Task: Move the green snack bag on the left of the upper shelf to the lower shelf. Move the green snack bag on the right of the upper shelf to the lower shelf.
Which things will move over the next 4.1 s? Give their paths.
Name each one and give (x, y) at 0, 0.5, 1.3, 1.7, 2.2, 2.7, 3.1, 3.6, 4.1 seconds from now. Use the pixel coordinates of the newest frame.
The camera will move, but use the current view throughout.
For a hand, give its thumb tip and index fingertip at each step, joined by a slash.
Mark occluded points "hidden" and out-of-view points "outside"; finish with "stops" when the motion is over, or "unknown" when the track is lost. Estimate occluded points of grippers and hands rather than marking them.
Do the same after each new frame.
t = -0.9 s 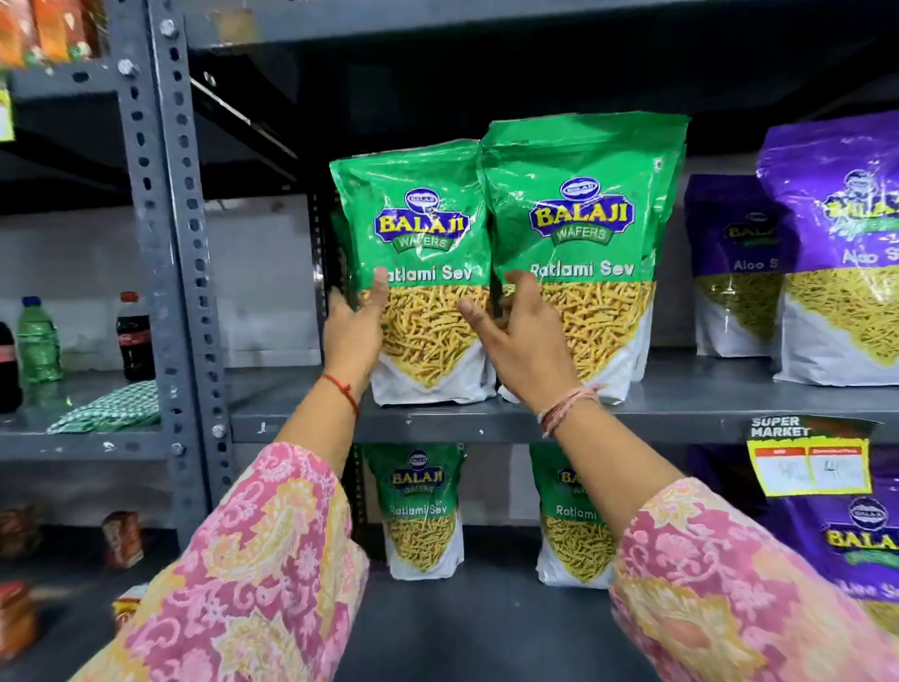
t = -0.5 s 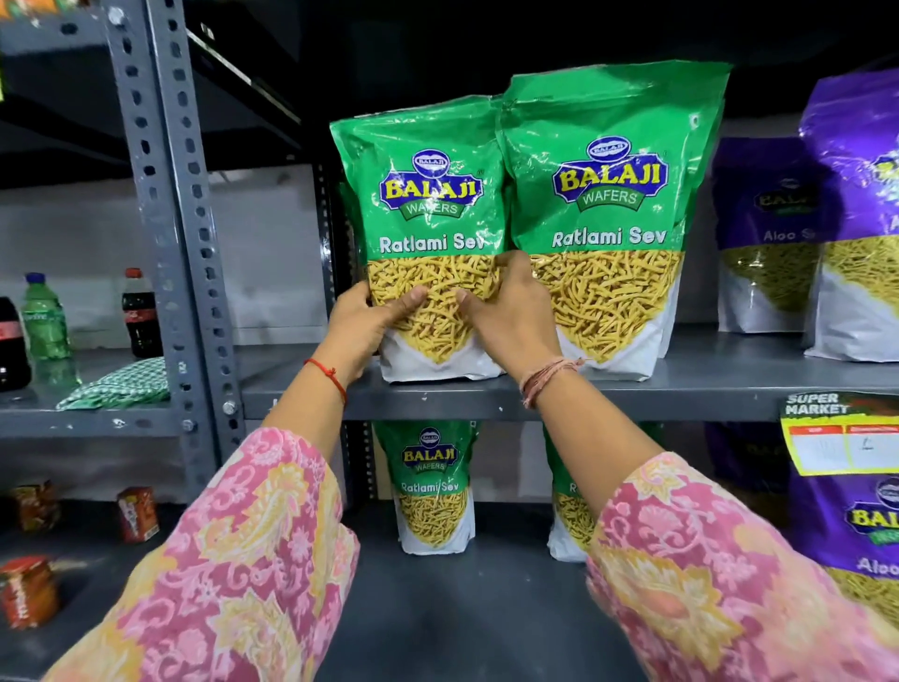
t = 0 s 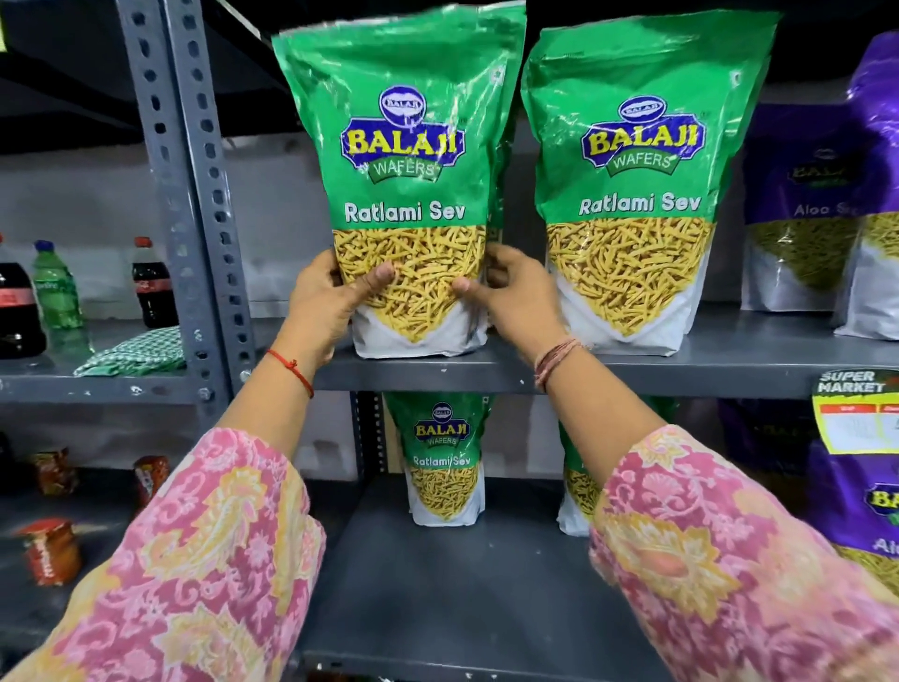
green Balaji Ratlami Sev bag: (407, 186) (373, 369) (480, 473) (469, 481) (486, 497) stops
green Balaji Ratlami Sev bag: (636, 190) (636, 190) (636, 190) (636, 190) (636, 190) (624, 186) (734, 260) (641, 518) (621, 515)
left hand: (409, 261)/(384, 255) (378, 538)/(356, 501) (457, 542)/(450, 515) (456, 549)/(443, 520) (586, 336)/(544, 306) (616, 289)/(577, 265) (709, 435)/(658, 360) (619, 608)/(604, 552) (614, 605)/(577, 551)
right hand: (449, 280)/(478, 248) (463, 499)/(477, 417) (513, 550)/(522, 514) (499, 557)/(509, 519) (657, 332)/(715, 301) (646, 297)/(659, 267) (760, 439)/(789, 361) (654, 617)/(680, 566) (633, 602)/(688, 547)

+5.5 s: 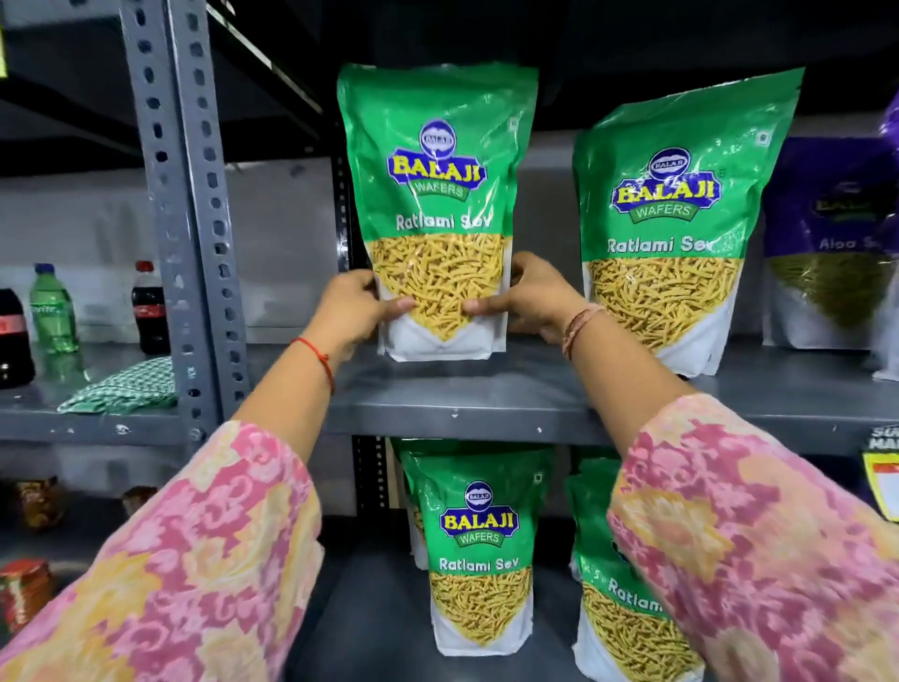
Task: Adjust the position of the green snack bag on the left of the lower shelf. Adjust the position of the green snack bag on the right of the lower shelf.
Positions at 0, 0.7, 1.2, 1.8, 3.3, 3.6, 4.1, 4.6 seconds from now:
green Balaji Ratlami Sev bag: (479, 548) (479, 548) (479, 548) (479, 548) (456, 522) (438, 548) (442, 560) (420, 562)
green Balaji Ratlami Sev bag: (438, 214) (417, 231) (413, 234) (413, 234) hidden hidden hidden hidden
green Balaji Ratlami Sev bag: (671, 232) (671, 232) (673, 231) (716, 217) hidden hidden hidden hidden
left hand: (412, 308)/(409, 293) (372, 327)/(354, 288) (632, 315)/(638, 307) (669, 334)/(652, 321) (425, 635)/(415, 588) (405, 669)/(397, 616) outside/(405, 632) outside/(555, 618)
right hand: (459, 310)/(481, 278) (442, 335)/(505, 272) (664, 309)/(704, 312) (728, 339)/(726, 329) (464, 648)/(479, 617) (445, 681)/(463, 647) outside/(480, 649) outside/(698, 650)

